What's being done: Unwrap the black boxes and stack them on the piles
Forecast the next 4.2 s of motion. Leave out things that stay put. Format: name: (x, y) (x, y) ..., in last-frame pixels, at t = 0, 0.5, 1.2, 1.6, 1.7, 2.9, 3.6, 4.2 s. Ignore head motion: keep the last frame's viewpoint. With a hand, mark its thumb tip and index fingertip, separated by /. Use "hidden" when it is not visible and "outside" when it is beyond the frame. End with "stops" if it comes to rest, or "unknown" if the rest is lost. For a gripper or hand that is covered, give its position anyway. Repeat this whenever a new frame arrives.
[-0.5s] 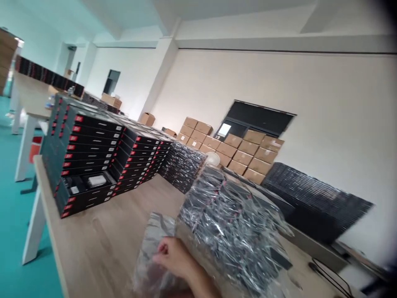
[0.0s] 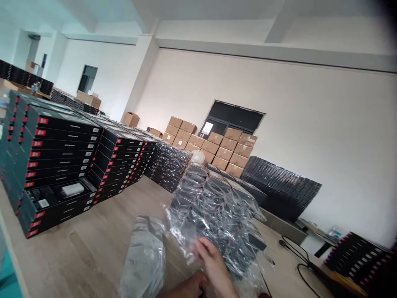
clear plastic bag: (183, 233) (195, 257) outside (223, 296) (223, 295) (217, 288) (242, 292) (225, 284)

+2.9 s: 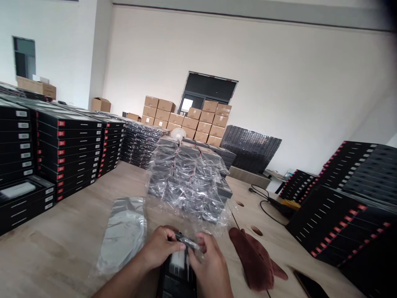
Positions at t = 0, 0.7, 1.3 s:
clear plastic bag: (191, 233) (212, 230) (198, 229)
left hand: (185, 245)/(175, 248) (180, 255)/(186, 242) (181, 255)/(179, 235)
right hand: (197, 246)/(197, 238) (213, 240)/(211, 236) (201, 241)/(196, 240)

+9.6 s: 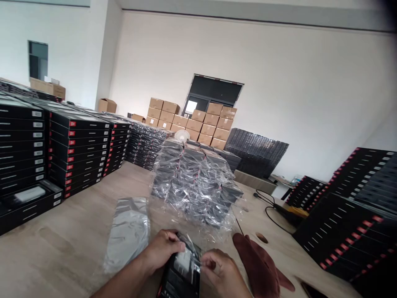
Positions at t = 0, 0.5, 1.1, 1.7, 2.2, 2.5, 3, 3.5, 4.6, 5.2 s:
black charger box: (182, 270) (181, 273) (180, 268) (179, 279) (177, 272) (176, 271) (176, 263) (176, 264) (178, 281) (177, 272)
clear plastic bag: (193, 247) (197, 243) (207, 236) (201, 235) (201, 233) (199, 236) (197, 233) (198, 232) (197, 239) (199, 238)
left hand: (187, 245)/(184, 251) (188, 251)/(183, 254) (180, 242)/(177, 221) (181, 260)/(181, 239) (182, 248)/(184, 234) (178, 244)/(182, 237) (176, 236)/(180, 227) (175, 237)/(179, 229) (179, 257)/(186, 240) (178, 245)/(184, 236)
right hand: (202, 264)/(201, 264) (199, 253)/(199, 260) (224, 244)/(221, 243) (201, 248)/(197, 255) (202, 250)/(196, 250) (208, 250)/(208, 258) (206, 258)/(202, 258) (207, 247)/(207, 251) (209, 251)/(206, 251) (207, 249)/(210, 259)

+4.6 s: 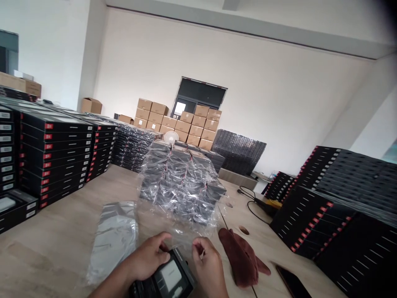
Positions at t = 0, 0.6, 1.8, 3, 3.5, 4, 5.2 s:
black charger box: (166, 279) (165, 270) (167, 258) (179, 251) (207, 249) (191, 240) (235, 184)
clear plastic bag: (185, 236) (186, 236) (181, 229) (179, 255) (198, 259) (187, 251) (233, 191)
left hand: (167, 255)/(174, 238) (166, 244)/(172, 234) (165, 230)/(168, 228) unknown
right hand: (196, 246)/(193, 247) (194, 245)/(197, 254) (192, 239)/(190, 243) (178, 284)/(175, 246) (218, 233)/(214, 233) (191, 237)/(186, 241) (241, 183)/(240, 190)

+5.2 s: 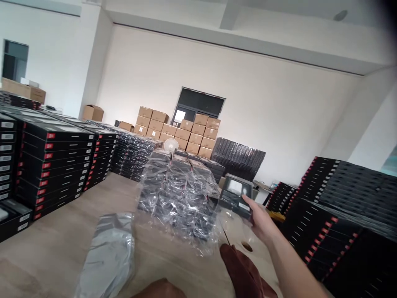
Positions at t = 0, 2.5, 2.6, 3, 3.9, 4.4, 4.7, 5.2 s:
black charger box: (10, 215) hidden hidden hidden outside outside stops
clear plastic bag: hidden (104, 263) (105, 262) (130, 257) (190, 246) (189, 251) stops
right hand: (242, 197)/(241, 204) (108, 261)/(109, 259) (107, 257)/(108, 259) unknown

